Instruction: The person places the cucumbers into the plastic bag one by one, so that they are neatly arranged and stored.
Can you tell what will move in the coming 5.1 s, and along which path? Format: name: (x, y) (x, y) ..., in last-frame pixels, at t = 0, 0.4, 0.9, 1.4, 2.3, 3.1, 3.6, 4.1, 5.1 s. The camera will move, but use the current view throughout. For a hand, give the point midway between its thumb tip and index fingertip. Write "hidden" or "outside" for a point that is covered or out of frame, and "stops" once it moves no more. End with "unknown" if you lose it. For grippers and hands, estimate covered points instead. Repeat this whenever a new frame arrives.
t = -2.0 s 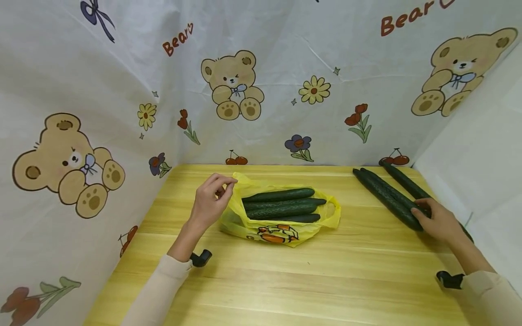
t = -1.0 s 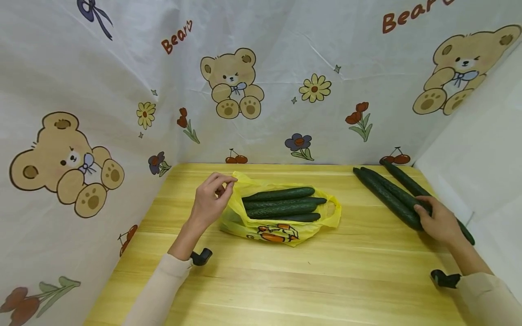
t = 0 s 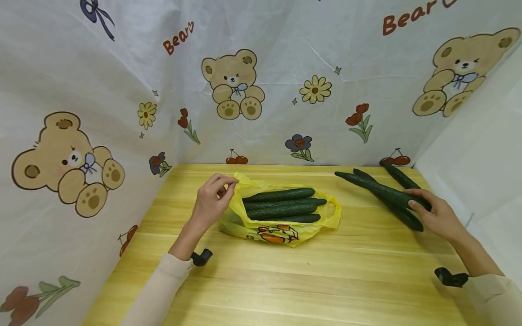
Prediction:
dark green cucumber: (383, 190) (367, 195) (342, 197) (321, 197) (290, 194) (273, 196) stops
right hand: (412, 196) (396, 198) (370, 196) (351, 194) (320, 190) (298, 190) (291, 189) (300, 187) (363, 190)

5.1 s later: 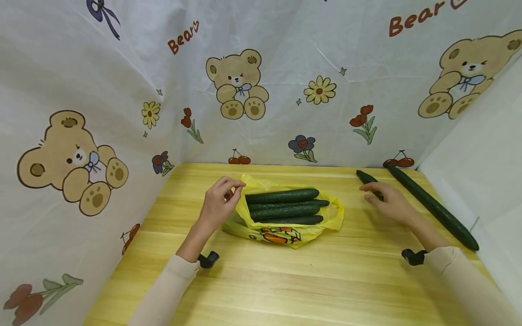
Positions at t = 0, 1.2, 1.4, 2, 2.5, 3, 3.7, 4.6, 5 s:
dark green cucumber: (389, 199) (390, 200) (386, 195) (387, 192) (384, 193) (378, 189) (367, 192) (342, 197) (323, 198)
right hand: (367, 192) (402, 207) (404, 204) (412, 198) (408, 199) (401, 196) (389, 196) (365, 199) (348, 198)

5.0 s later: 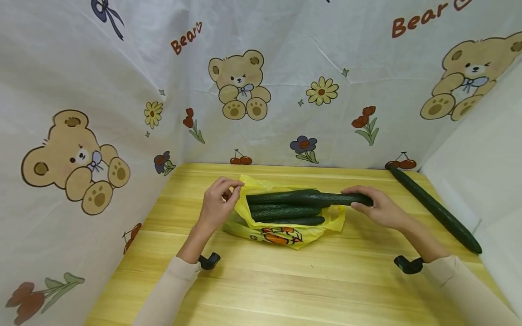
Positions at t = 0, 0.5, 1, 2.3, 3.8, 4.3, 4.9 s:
dark green cucumber: (325, 199) (293, 201) (278, 204) stops
long dark green cucumber: (436, 207) (436, 207) (436, 207) (436, 207) (432, 205) (427, 198) (410, 186)
right hand: (349, 199) (320, 199) (298, 202) (332, 195) (450, 212) (451, 209) (439, 199)

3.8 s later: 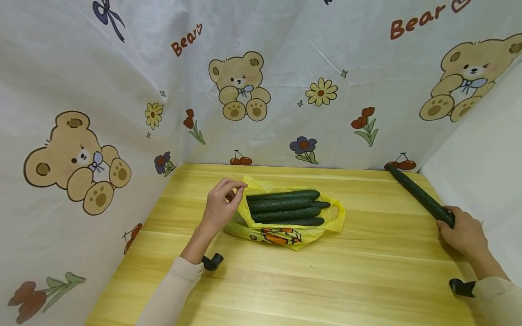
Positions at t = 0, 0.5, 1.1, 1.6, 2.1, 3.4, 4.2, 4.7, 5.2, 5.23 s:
long dark green cucumber: (431, 206) (426, 198) (409, 187) (396, 189) (387, 194) (351, 198) (310, 209) (291, 211) (280, 212) (279, 211)
left hand: (249, 189) (246, 189) (249, 188) (247, 187) (247, 183) (250, 178) (254, 175) stops
right hand: (449, 213) (450, 209) (438, 200) (425, 199) (415, 202) (380, 202) (340, 209) (317, 211) (296, 212) (295, 212)

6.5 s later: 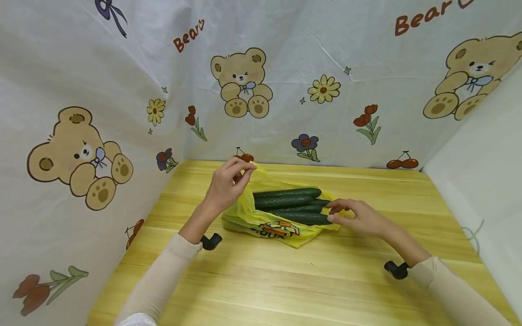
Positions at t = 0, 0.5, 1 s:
right hand: (332, 213) (343, 229) (359, 198)

